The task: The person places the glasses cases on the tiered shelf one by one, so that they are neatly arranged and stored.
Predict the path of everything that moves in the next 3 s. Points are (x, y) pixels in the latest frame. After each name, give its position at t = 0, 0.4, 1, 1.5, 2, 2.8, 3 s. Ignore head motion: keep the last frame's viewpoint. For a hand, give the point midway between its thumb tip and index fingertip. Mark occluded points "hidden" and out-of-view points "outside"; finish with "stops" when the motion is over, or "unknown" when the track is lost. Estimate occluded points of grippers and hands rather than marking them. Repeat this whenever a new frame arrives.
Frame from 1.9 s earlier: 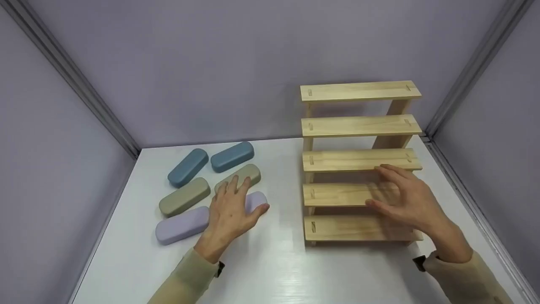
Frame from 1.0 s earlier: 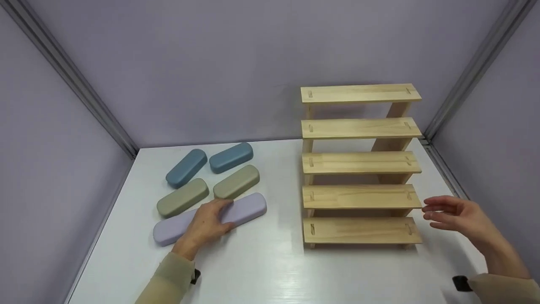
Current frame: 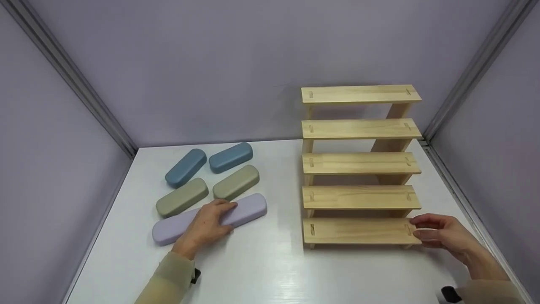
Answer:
lavender glasses case: (241, 210) (243, 208) (244, 201) (245, 191) (251, 177) (274, 139) (287, 129)
left hand: (236, 213) (237, 211) (238, 204) (239, 194) (244, 178) (265, 142) (278, 131)

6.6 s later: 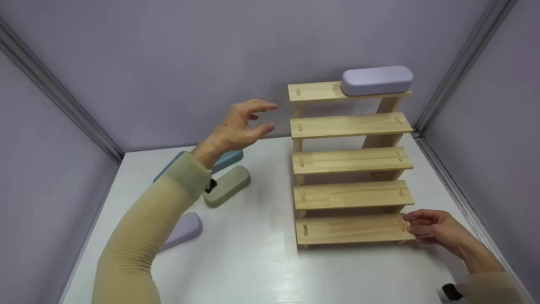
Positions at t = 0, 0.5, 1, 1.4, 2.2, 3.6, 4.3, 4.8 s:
lavender glasses case: (177, 231) (177, 231) (177, 231) (173, 232) (172, 232) (178, 229) (197, 193) (235, 151)
left hand: (278, 118) (234, 178) (196, 207) (179, 223) (169, 234) (175, 233) (194, 195) (228, 153)

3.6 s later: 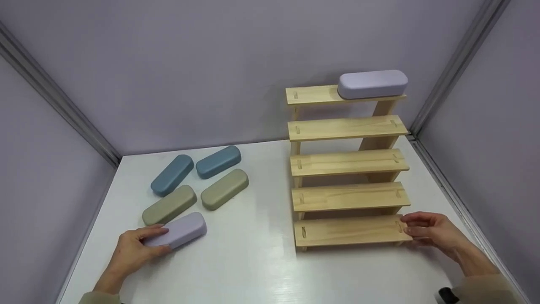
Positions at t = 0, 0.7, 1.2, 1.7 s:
lavender glasses case: (176, 232) (195, 195) (234, 154) (270, 103)
left hand: (173, 236) (192, 198) (226, 156) (263, 107)

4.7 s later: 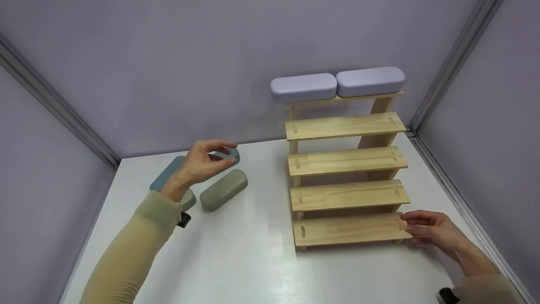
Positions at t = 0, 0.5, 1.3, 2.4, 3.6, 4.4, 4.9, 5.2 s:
olive green glasses case: (224, 190) (224, 190) (224, 190) (224, 189) (231, 179) (252, 162) (271, 152) (289, 143)
left hand: (237, 155) (229, 179) (222, 196) (224, 192) (230, 182) (247, 168) (265, 156) (282, 145)

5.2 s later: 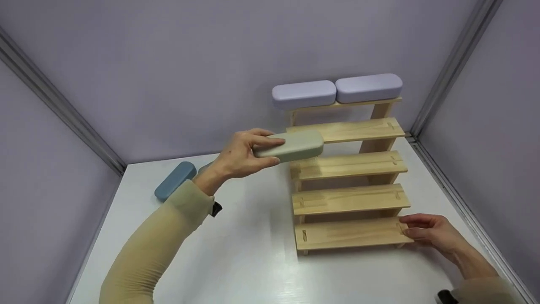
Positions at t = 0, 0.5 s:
olive green glasses case: (289, 147) (313, 135)
left hand: (282, 150) (306, 138)

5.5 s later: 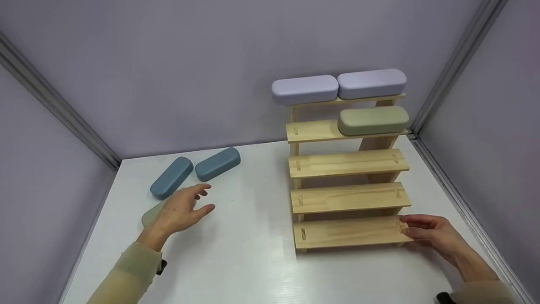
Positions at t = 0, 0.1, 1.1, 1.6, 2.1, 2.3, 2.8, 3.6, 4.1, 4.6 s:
olive green glasses case: (160, 211) (160, 211) (171, 209) (171, 209) (171, 209) (171, 210) (173, 210) (180, 202) (192, 192) (202, 181)
left hand: (214, 195) (207, 198) (171, 210) (169, 211) (169, 212) (169, 212) (171, 212) (178, 203) (188, 194) (198, 183)

